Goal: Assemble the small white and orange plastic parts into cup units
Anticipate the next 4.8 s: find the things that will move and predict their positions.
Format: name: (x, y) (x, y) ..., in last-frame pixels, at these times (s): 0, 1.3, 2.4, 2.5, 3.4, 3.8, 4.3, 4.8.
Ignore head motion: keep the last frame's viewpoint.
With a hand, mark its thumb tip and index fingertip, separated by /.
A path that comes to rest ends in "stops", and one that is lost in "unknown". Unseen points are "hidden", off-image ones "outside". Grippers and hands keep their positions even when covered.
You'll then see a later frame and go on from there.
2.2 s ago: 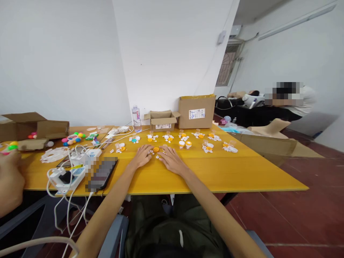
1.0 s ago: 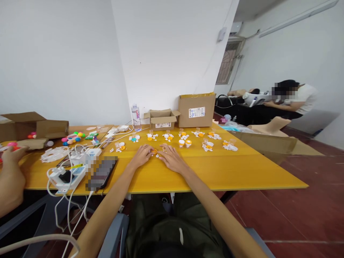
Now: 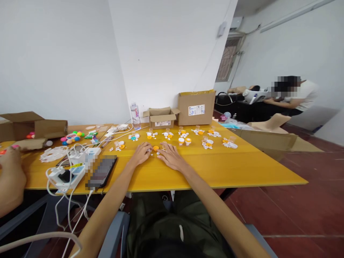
round white plastic base: hidden (148, 149) (152, 146) (154, 149) (158, 155) stops
left hand: (148, 152)/(154, 152) (146, 150)/(149, 150) (152, 147)/(152, 146) (155, 148)/(155, 148) (159, 155)/(159, 154) (160, 156)/(161, 151) (161, 157)/(161, 150) (160, 158)/(161, 153)
right hand: (157, 156)/(154, 151) (156, 159)/(153, 153) (164, 155)/(156, 151) (166, 154)/(157, 150) (167, 154)/(159, 150) (164, 154)/(157, 154) (163, 155)/(157, 157) (161, 155)/(159, 157)

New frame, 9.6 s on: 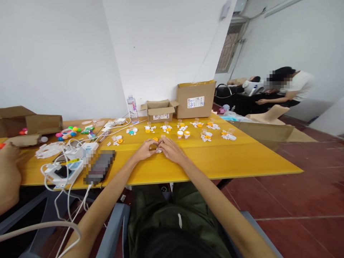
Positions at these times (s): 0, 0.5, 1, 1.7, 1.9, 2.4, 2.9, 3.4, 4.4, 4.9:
left hand: (160, 152)/(160, 147) (151, 146)/(156, 143) (146, 147)/(149, 147) (151, 148)/(152, 149) (151, 148)/(152, 150) (152, 146)/(153, 149) (151, 145)/(152, 148) (149, 141)/(151, 143) (155, 145)/(155, 147) (157, 148)/(157, 150)

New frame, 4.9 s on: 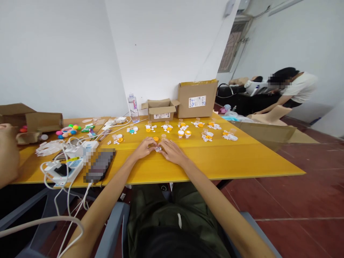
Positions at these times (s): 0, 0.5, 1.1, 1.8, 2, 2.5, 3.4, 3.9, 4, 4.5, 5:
left hand: (157, 147)/(157, 149) (157, 147)/(157, 150) (158, 147)/(158, 150) (156, 147)/(157, 150) (156, 147)/(157, 150) (150, 140)/(152, 141) (149, 147)/(149, 149) (151, 148)/(150, 150) (151, 148)/(150, 151) (151, 148)/(151, 151) (153, 149)/(154, 151)

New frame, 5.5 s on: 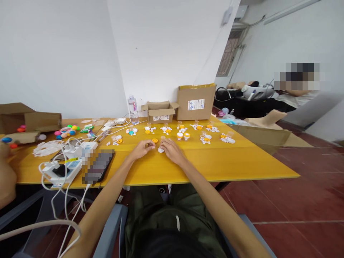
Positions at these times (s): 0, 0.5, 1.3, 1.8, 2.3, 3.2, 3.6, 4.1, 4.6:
small white plastic clip: (153, 145) (157, 147) (163, 144) (162, 146) (161, 147) hidden hidden hidden hidden
left hand: (155, 147)/(155, 149) (159, 147)/(158, 148) (161, 152)/(164, 147) (160, 151)/(161, 150) stops

